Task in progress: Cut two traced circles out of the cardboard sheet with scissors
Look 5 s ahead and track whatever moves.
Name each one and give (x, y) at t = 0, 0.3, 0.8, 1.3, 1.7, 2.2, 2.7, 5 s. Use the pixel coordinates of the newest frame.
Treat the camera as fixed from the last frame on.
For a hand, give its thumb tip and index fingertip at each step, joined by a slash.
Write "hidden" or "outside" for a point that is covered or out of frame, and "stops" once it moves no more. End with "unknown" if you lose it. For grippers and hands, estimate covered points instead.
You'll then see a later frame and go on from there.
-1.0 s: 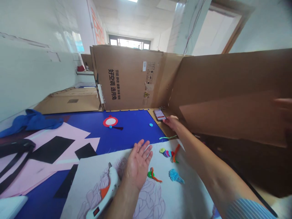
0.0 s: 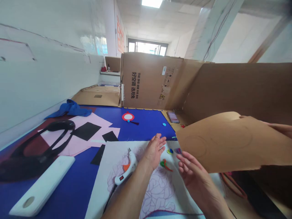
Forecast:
cardboard sheet with traced circles: (228, 143) (228, 143) (210, 140) (197, 98) (181, 113) (177, 117) (176, 117) (146, 149)
white hot glue gun: (129, 167) (129, 167) (129, 167) (129, 167) (129, 167) (132, 168) (132, 167) (54, 207)
left hand: (158, 134)/(161, 135) (163, 137)/(164, 138) (163, 137)/(163, 138) (172, 142)/(171, 136) (124, 180)/(122, 173) (124, 183)/(124, 179) (121, 180)/(123, 178) outside
right hand: (183, 161)/(184, 155) (202, 163)/(210, 169) (201, 148)/(202, 149) (196, 116)/(197, 114) (183, 121)/(186, 119) (180, 124)/(182, 120) (179, 124)/(183, 122) (129, 147)/(128, 139)

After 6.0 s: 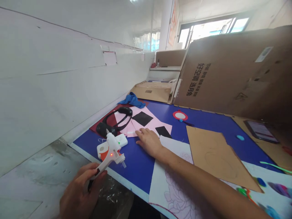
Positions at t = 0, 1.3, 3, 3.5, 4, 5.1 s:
cardboard sheet with traced circles: (216, 156) (216, 156) (220, 146) (267, 121) (235, 125) (218, 126)
white hot glue gun: (111, 154) (147, 136) (148, 133) stops
left hand: (101, 171)/(96, 171) (142, 139)/(140, 139) (178, 137)/(173, 128) (192, 126)/(188, 126) (196, 121)/(202, 125) (204, 135)/(202, 128)
right hand: (137, 142)/(135, 134) (190, 122)/(185, 119) (242, 145)/(234, 144) outside/(284, 133) (256, 136)/(244, 130) outside

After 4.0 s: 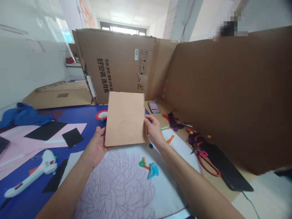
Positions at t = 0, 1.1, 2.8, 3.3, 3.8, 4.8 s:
cardboard sheet with traced circles: (126, 119) (118, 124) (118, 127) (116, 126) (115, 126) (97, 117)
red-handled scissors: (203, 158) (203, 158) (203, 158) (205, 145) (206, 131) (137, 119)
left hand: (100, 126)/(112, 126) (113, 136)/(114, 128) (112, 136)/(112, 129) (111, 135)/(112, 129) (110, 134)/(110, 128) (91, 130)/(95, 122)
right hand: (144, 120)/(140, 118) (164, 124)/(159, 117) unknown

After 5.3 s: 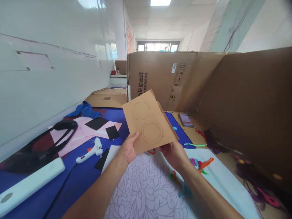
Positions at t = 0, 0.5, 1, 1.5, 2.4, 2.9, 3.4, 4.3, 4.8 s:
cardboard sheet with traced circles: (148, 122) (150, 122) (142, 119) (116, 110) (146, 125) (161, 132) (147, 123) (146, 119) (145, 122)
red-handled scissors: (154, 151) (157, 154) (160, 148) (179, 133) (179, 132) (195, 131) (185, 134) (167, 138) (175, 137)
left hand: (139, 132)/(141, 126) (140, 133)/(142, 126) (135, 130)/(138, 124) (120, 124)/(119, 117) (136, 131)/(135, 123) (142, 134)/(143, 132) (140, 132)/(140, 128) (140, 131)/(140, 128) (138, 134)/(140, 127)
right hand: (161, 135)/(158, 129) (156, 142)/(158, 141) (151, 145)/(153, 142) (173, 125)/(174, 129) (169, 130)/(175, 128) (185, 126)/(191, 124) unknown

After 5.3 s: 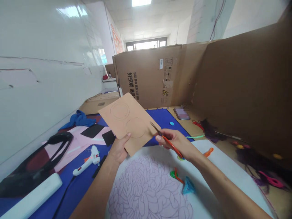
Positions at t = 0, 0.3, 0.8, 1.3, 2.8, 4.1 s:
red-handled scissors: (165, 139) (164, 142) (165, 141) (166, 142) (157, 144) (157, 142)
right hand: (155, 139)/(158, 140) (153, 145)/(160, 148) (155, 144)/(160, 150) (155, 144)/(162, 151) (145, 142)/(153, 148) (146, 141)/(154, 148)

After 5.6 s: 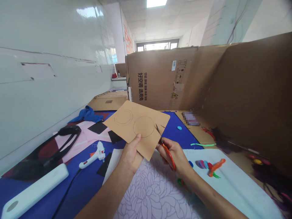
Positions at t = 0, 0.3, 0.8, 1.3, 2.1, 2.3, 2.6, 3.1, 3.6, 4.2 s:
right hand: (153, 145)/(159, 151) (153, 145)/(159, 151) (153, 145)/(159, 151) (154, 145)/(159, 150) (155, 145)/(161, 151) (157, 146)/(161, 151) stops

